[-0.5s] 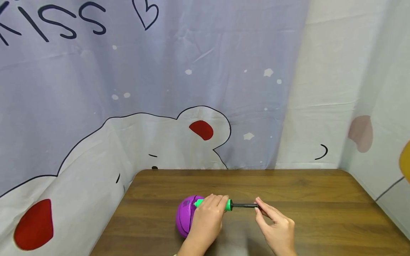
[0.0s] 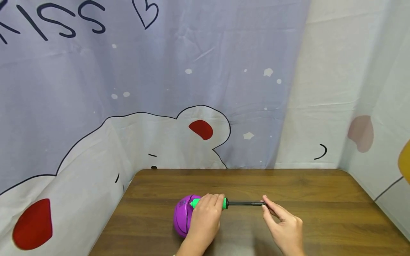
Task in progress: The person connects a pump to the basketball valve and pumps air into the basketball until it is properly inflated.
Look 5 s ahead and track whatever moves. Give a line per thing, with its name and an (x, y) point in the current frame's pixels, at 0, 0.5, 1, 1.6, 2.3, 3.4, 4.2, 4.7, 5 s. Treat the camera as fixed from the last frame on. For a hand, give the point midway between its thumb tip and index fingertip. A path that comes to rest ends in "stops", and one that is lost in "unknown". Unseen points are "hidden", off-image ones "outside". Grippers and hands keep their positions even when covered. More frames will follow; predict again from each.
green hand pump with black plunger: (222, 203) (227, 208) (224, 205) (223, 203) (227, 208) (227, 207) (223, 205) (226, 207) (229, 209)
left hand: (218, 200) (228, 203) (222, 201) (220, 199) (226, 205) (228, 202) (222, 202) (226, 202) (232, 206)
right hand: (261, 200) (244, 206) (255, 203) (261, 200) (249, 207) (244, 205) (265, 202) (257, 204) (246, 206)

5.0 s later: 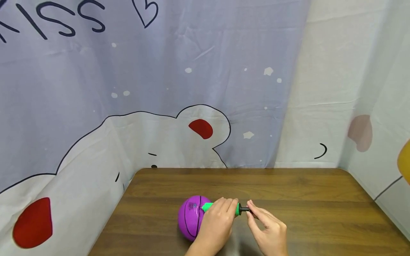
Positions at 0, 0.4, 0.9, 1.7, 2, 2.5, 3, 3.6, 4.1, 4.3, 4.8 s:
left hand: (232, 205) (226, 204) (221, 201) (230, 205) (223, 202) (223, 200) (230, 205) (220, 200) (225, 199) (229, 203) (224, 204)
right hand: (245, 205) (256, 204) (264, 203) (251, 204) (264, 201) (259, 201) (247, 206) (266, 200) (255, 205) (247, 207) (254, 205)

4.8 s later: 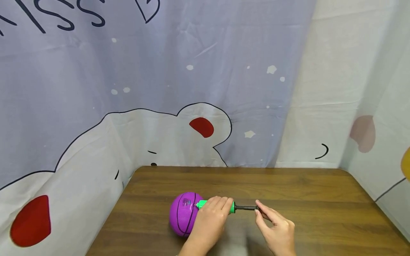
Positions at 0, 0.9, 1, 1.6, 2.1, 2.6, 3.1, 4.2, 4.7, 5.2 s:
left hand: (224, 204) (224, 203) (226, 204) (226, 206) (223, 203) (227, 205) (231, 209) (232, 208) (228, 206) (220, 201)
right hand: (254, 205) (262, 203) (258, 205) (250, 206) (268, 203) (254, 205) (248, 209) (247, 207) (255, 205) (264, 202)

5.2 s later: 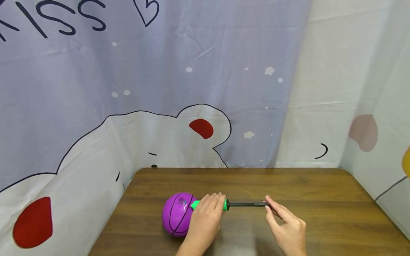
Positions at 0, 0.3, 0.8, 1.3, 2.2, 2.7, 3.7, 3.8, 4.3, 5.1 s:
left hand: (220, 201) (226, 202) (229, 206) (224, 203) (230, 205) (223, 201) (229, 206) (226, 204) (223, 202) (233, 208)
right hand: (264, 202) (251, 205) (249, 205) (268, 204) (248, 205) (267, 201) (249, 204) (254, 202) (265, 201) (249, 206)

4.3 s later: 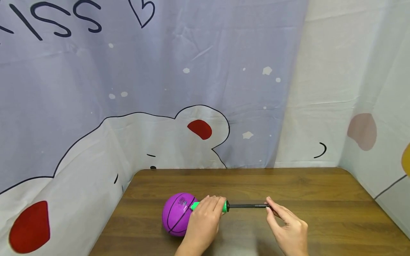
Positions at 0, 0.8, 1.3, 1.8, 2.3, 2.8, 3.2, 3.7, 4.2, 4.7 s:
left hand: (222, 203) (232, 209) (221, 206) (231, 207) (231, 209) (220, 206) (227, 206) (232, 209) (222, 204) (229, 206)
right hand: (265, 203) (248, 208) (265, 205) (252, 206) (248, 208) (263, 204) (254, 203) (248, 208) (265, 204) (253, 205)

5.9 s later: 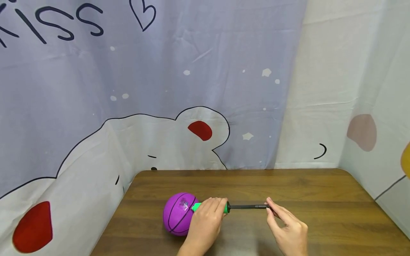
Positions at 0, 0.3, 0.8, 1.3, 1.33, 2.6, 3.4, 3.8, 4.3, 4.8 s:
small purple basketball: (182, 214) (182, 214) (182, 214) (182, 214) (182, 214) (182, 214) (193, 217) stops
green hand pump with black plunger: (224, 207) (226, 208) (227, 212) (224, 209) (224, 209) (227, 215) (232, 215) stops
left hand: (224, 205) (229, 205) (232, 210) (224, 207) (224, 207) (234, 213) (202, 202) (204, 207) stops
right hand: (264, 203) (251, 205) (244, 208) (266, 206) (266, 206) (243, 212) (252, 212) (252, 212) (246, 210) (234, 212)

